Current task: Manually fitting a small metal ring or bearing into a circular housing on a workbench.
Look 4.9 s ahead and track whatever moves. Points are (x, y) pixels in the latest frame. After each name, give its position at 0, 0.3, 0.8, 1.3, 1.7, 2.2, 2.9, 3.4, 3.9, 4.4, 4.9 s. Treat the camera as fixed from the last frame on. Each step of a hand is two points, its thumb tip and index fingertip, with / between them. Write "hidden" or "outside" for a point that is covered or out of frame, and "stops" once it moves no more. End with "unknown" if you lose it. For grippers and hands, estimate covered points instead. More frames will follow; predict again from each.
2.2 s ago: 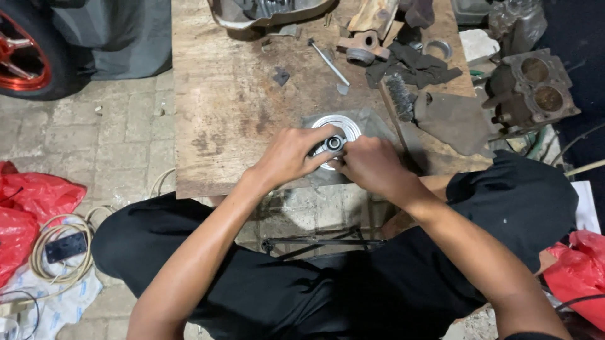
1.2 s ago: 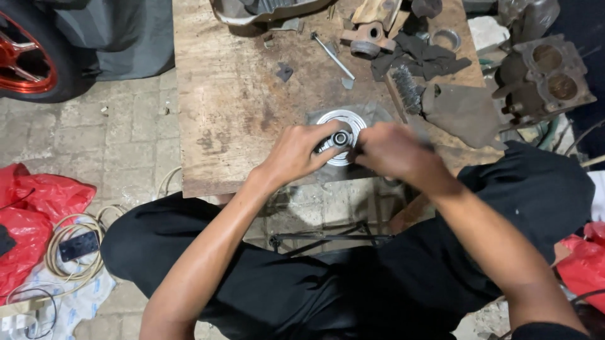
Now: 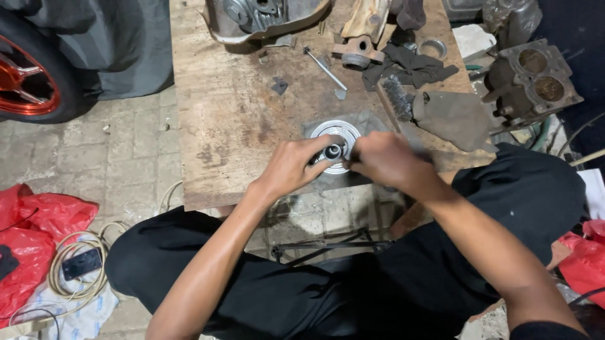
small dark hand tool: (354, 157) (351, 157) (347, 159) (357, 154) (350, 157) (375, 149) (368, 157) (358, 155) (355, 157) (349, 159) (354, 155)
right hand: (352, 169)/(358, 157) (335, 171)/(347, 164) (347, 171)/(351, 162) (355, 164)/(365, 159) (341, 168)/(350, 167) (361, 149)/(371, 158) (344, 163)/(359, 164) (353, 162)/(353, 155) (349, 162)/(348, 157) (348, 165)/(348, 158) (346, 168)/(357, 153)

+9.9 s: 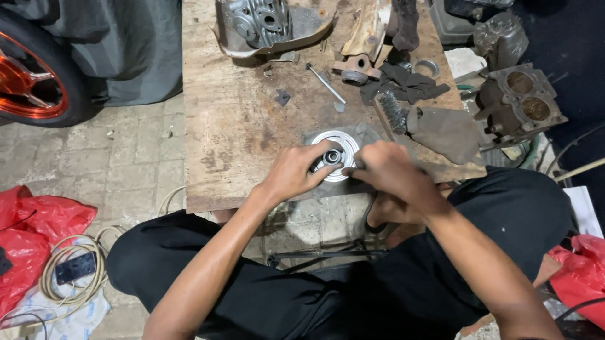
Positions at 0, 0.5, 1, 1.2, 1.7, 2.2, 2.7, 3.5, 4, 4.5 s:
small dark hand tool: (358, 164) (355, 166) (343, 172) (355, 166) (350, 169) (340, 171) (346, 173) (347, 171) (352, 166) (348, 172)
right hand: (350, 175)/(356, 160) (350, 178)/(356, 168) (343, 186)/(348, 171) (351, 177)/(361, 164) (350, 180)/(356, 169) (338, 185)/(345, 177) (345, 182)/(346, 173) (348, 179)/(348, 171) (346, 176)/(354, 172) (347, 181)/(351, 172)

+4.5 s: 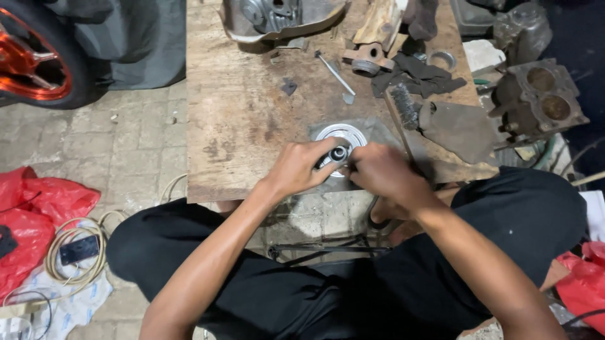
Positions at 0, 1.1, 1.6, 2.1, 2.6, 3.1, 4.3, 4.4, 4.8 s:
small dark hand tool: (352, 167) (359, 161) (359, 159) (348, 163) (349, 162) (355, 159) stops
right hand: (351, 177)/(356, 167) (352, 169)/(362, 163) (352, 168)/(361, 160) (340, 175)/(354, 164) (337, 175)/(350, 166) (349, 170)/(359, 167) (345, 175)/(354, 168) (354, 168)/(362, 159) (349, 173)/(357, 167)

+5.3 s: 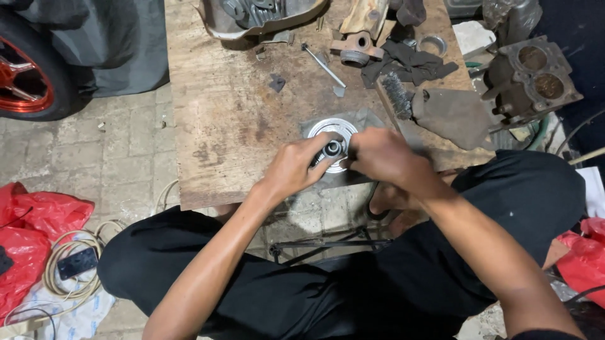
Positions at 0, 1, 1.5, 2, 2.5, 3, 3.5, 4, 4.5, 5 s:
small dark hand tool: (352, 155) (387, 132) (370, 151) (349, 160) (354, 157) (360, 144) (366, 137) (346, 156) (347, 155) (353, 157)
left hand: (330, 162)/(336, 142) (338, 165)/(341, 141) (331, 150)/(340, 140) (332, 146)/(340, 137) (334, 145)/(341, 135) (333, 145)/(340, 136) (332, 148)/(342, 139) (331, 154)/(341, 140) (331, 154)/(340, 140) (329, 159)/(339, 141)
right hand: (346, 167)/(354, 155) (368, 128)/(389, 143) (353, 161)/(365, 158) (348, 173)/(349, 163) (351, 171)/(347, 155) (355, 151)/(359, 143) (356, 140)/(358, 138) (343, 165)/(344, 148) (345, 166)/(350, 150) (353, 169)/(356, 155)

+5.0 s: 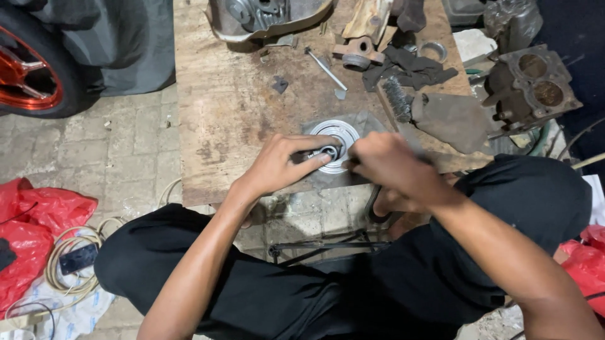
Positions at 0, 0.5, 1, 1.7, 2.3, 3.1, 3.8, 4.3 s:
right hand: (353, 171)/(357, 158) (355, 169)/(360, 149) (347, 171)/(357, 154) (348, 169)/(359, 152) (343, 170)/(358, 159) (344, 174)/(348, 144) (352, 171)/(347, 140) (356, 170)/(359, 158)

